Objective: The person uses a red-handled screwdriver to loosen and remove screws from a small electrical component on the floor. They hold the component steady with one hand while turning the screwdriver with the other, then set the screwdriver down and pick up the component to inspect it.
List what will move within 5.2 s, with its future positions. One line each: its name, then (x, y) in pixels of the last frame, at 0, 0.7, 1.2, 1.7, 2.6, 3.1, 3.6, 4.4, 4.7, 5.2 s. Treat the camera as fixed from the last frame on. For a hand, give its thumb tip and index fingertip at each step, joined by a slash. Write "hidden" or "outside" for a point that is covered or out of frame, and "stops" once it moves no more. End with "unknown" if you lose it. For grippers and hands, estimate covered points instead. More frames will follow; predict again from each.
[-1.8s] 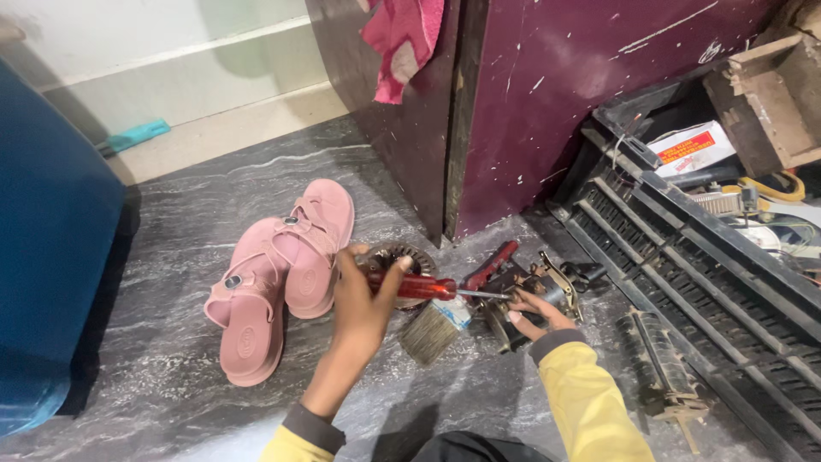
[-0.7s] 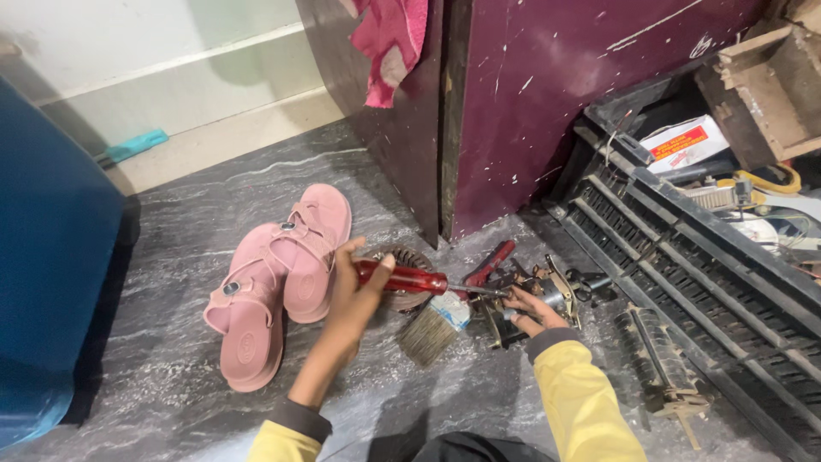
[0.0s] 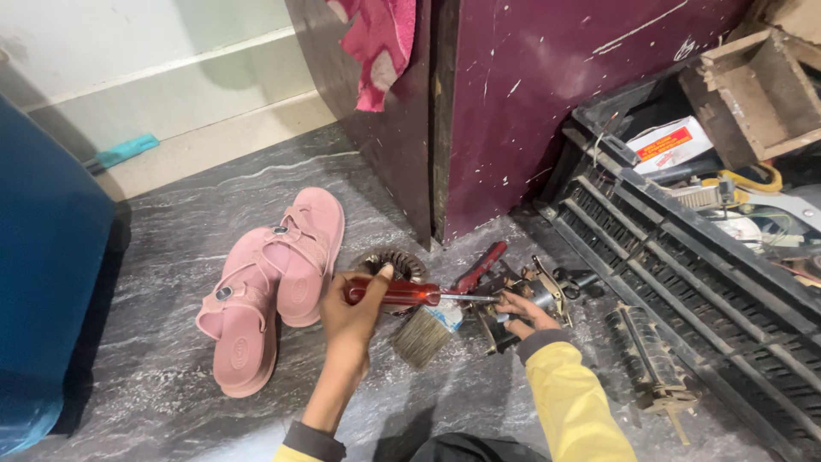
red-handled screwdriver: (416, 294) (415, 292) (414, 300) (416, 295) (432, 303) (424, 313) (428, 316) (422, 297) (443, 295) (448, 302)
left hand: (386, 273)/(374, 281) (369, 276)/(361, 262) (367, 275)/(346, 266) (377, 277)/(344, 258) (383, 283)/(359, 278) (384, 292)/(360, 289) (386, 297)/(364, 291) (380, 284)/(358, 280) (413, 279)/(386, 265) (414, 296)/(379, 276)
right hand: (504, 321)/(500, 286) (502, 327)/(498, 290) (501, 328)/(496, 287) (501, 329)/(495, 288) (535, 314)/(531, 303) (587, 359)/(556, 360) (588, 360)/(567, 351) (538, 316)/(545, 307) (519, 305)/(534, 290) (511, 314)/(526, 293)

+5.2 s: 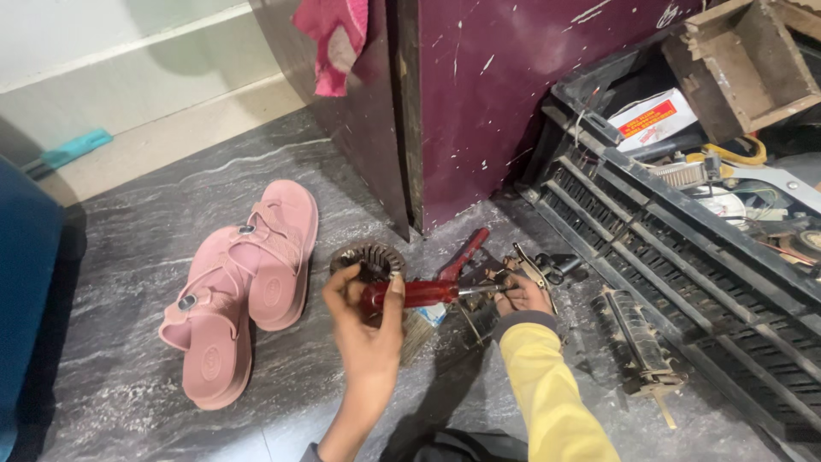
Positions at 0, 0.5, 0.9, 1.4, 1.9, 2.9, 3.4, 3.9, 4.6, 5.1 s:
left hand: (396, 288)/(360, 270) (383, 282)/(345, 270) (383, 285)/(346, 274) (375, 286)/(338, 278) (373, 288)/(336, 279) (398, 298)/(372, 272) (399, 302)/(371, 268) (405, 313)/(391, 273) (399, 286)/(381, 267) (401, 294)/(386, 260)
right hand: (499, 296)/(512, 275) (509, 283)/(515, 270) (505, 280)/(511, 265) (497, 282)/(508, 272) (501, 284)/(508, 272) stops

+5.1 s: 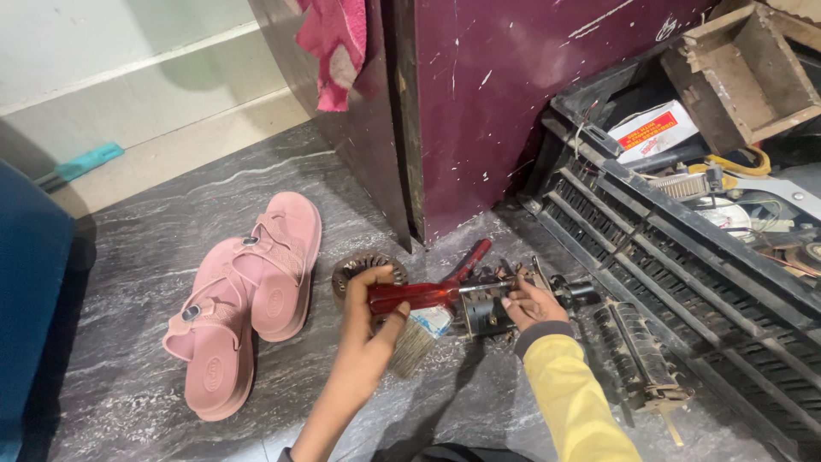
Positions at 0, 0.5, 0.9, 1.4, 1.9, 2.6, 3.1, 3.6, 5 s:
left hand: (403, 305)/(388, 271) (400, 289)/(386, 281) (405, 289)/(387, 268) (410, 296)/(389, 273) (400, 298)/(378, 266) (385, 282)/(364, 255) (379, 281)/(365, 267) (383, 286)/(376, 289) (391, 290)/(380, 265)

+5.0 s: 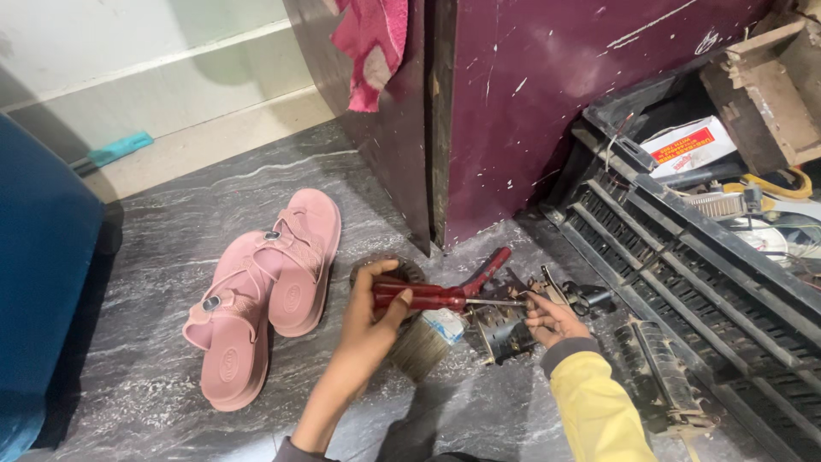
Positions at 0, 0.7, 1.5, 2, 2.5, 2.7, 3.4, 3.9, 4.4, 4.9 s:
left hand: (406, 293)/(396, 266) (398, 287)/(382, 278) (397, 305)/(390, 288) (399, 301)/(393, 285) (402, 295)/(393, 290) (401, 295)/(393, 294) (406, 301)/(391, 277) (403, 293)/(392, 287) (404, 295)/(388, 278) (407, 296)/(395, 299)
right hand: (524, 324)/(524, 286) (522, 321)/(526, 286) (526, 309)/(534, 295) (533, 311)/(534, 289) (527, 306)/(530, 288) (528, 308)/(529, 290) (524, 307)/(529, 288) (522, 308)/(525, 290) (524, 310)/(527, 290) (528, 311)/(532, 291)

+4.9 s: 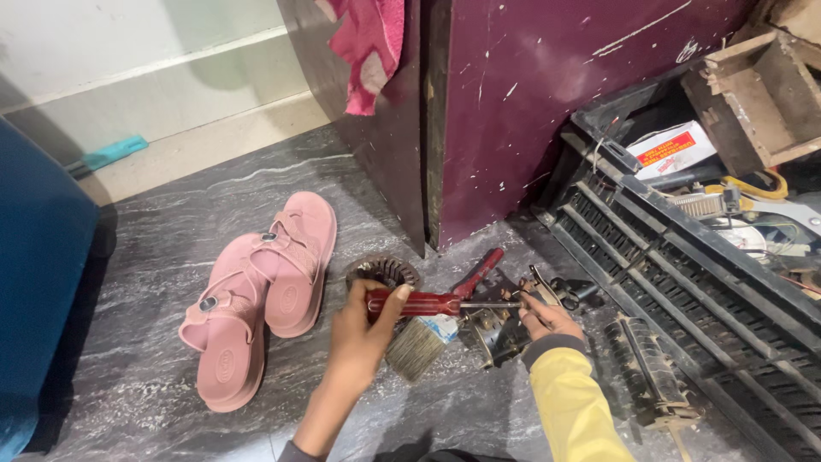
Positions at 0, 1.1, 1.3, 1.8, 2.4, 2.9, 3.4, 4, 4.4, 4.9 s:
left hand: (402, 297)/(390, 301) (401, 294)/(386, 292) (404, 294)/(384, 261) (393, 281)/(388, 268) (402, 299)/(383, 261) (400, 294)/(387, 263) (404, 296)/(391, 265) (394, 282)/(378, 257) (391, 287)/(378, 257) (391, 276)/(374, 255)

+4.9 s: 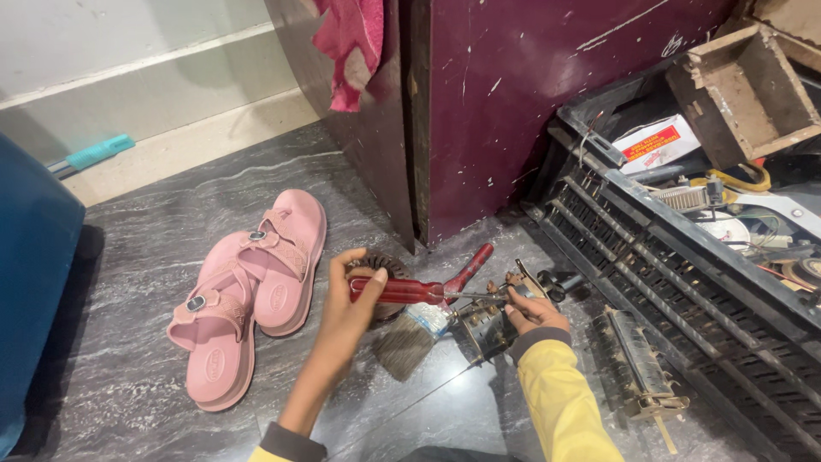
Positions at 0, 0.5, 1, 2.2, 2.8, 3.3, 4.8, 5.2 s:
left hand: (383, 273)/(365, 252) (382, 282)/(362, 256) (385, 281)/(368, 258) (388, 279)/(369, 257) (393, 286)/(368, 277) (400, 297)/(377, 255) (387, 261)/(370, 265) (387, 283)/(366, 283)

